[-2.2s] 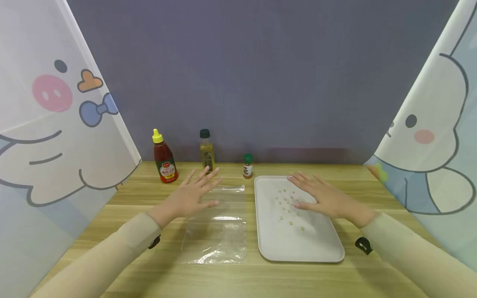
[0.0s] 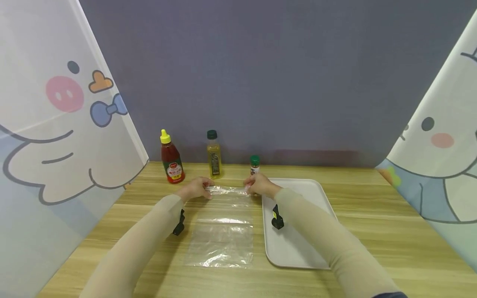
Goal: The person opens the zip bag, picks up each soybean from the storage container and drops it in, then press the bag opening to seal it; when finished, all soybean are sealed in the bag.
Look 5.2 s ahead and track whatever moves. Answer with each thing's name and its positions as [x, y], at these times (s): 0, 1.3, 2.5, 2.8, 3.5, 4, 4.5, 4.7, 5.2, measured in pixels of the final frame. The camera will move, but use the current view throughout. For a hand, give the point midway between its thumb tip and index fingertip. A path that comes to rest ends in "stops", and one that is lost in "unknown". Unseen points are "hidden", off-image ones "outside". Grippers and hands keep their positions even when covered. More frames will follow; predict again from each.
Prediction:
clear plastic zip bag: [223, 226] [233, 216] [232, 222] [231, 224] stops
left hand: [211, 194] [213, 184] [228, 197] stops
right hand: [245, 190] [245, 182] [236, 196] [236, 195] [234, 199] stops

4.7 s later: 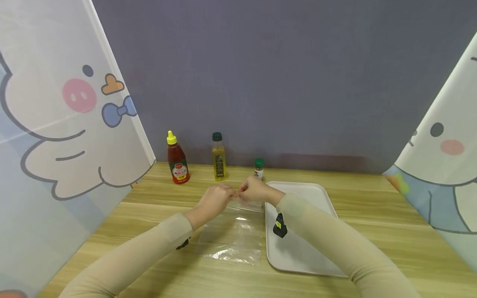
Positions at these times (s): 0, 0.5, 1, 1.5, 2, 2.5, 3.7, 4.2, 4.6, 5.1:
clear plastic zip bag: [233, 228] [233, 228] [232, 228] [234, 223] [237, 224] [238, 224] [231, 217] stops
left hand: [234, 200] [233, 199] [233, 200] [236, 206] [240, 217] [239, 221] [232, 201] [224, 194] [225, 195] [227, 199]
right hand: [237, 200] [236, 199] [239, 195] [240, 190] [243, 186] [245, 184] [254, 190] [255, 192] [262, 185] [294, 188]

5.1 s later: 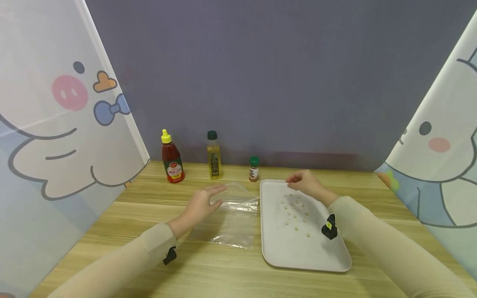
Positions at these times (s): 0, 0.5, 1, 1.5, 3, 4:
soybean: hidden [300, 197] [300, 197] [300, 198] [241, 183] [238, 187]
right hand: [289, 186] [303, 198] [301, 200] [302, 200] [240, 185] [239, 190]

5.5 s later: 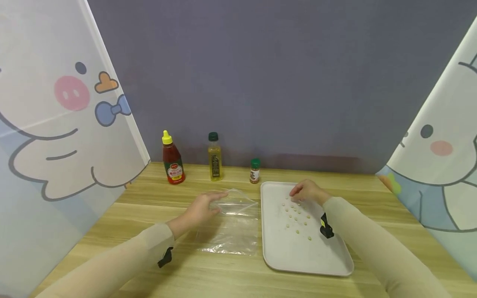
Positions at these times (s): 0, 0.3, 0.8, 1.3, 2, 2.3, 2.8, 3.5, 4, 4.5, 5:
soybean: [291, 198] [291, 198] [290, 193] [278, 184] [251, 185] [241, 193] [241, 193] hidden hidden hidden hidden
right hand: [293, 201] [293, 201] [291, 194] [278, 185] [251, 188] [241, 195] [239, 194] [271, 189] [287, 196] stops

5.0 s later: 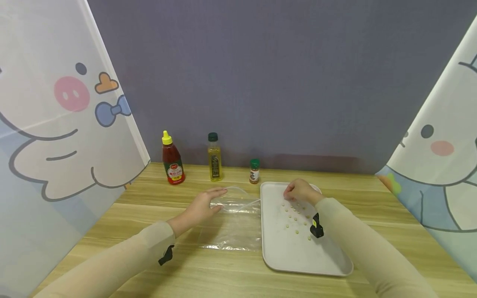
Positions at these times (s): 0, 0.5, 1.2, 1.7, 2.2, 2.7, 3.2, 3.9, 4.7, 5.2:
soybean: [285, 198] [267, 186] [240, 193] [240, 192] hidden hidden hidden hidden hidden hidden
soybean: hidden hidden hidden hidden hidden hidden [299, 205] [298, 205] [289, 194] [270, 191]
right hand: [287, 199] [267, 188] [239, 195] [239, 193] [263, 189] [285, 197] [300, 205] [300, 208] [291, 196] [270, 193]

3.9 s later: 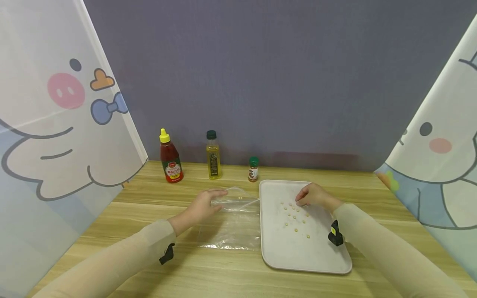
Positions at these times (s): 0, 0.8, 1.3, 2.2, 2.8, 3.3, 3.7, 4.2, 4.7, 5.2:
soybean: [297, 204] [289, 193] [269, 190] [237, 191] hidden hidden hidden hidden hidden hidden
right hand: [299, 207] [290, 194] [269, 191] [235, 192] [243, 188] [272, 188] [286, 194] [303, 204] [307, 213] [305, 211]

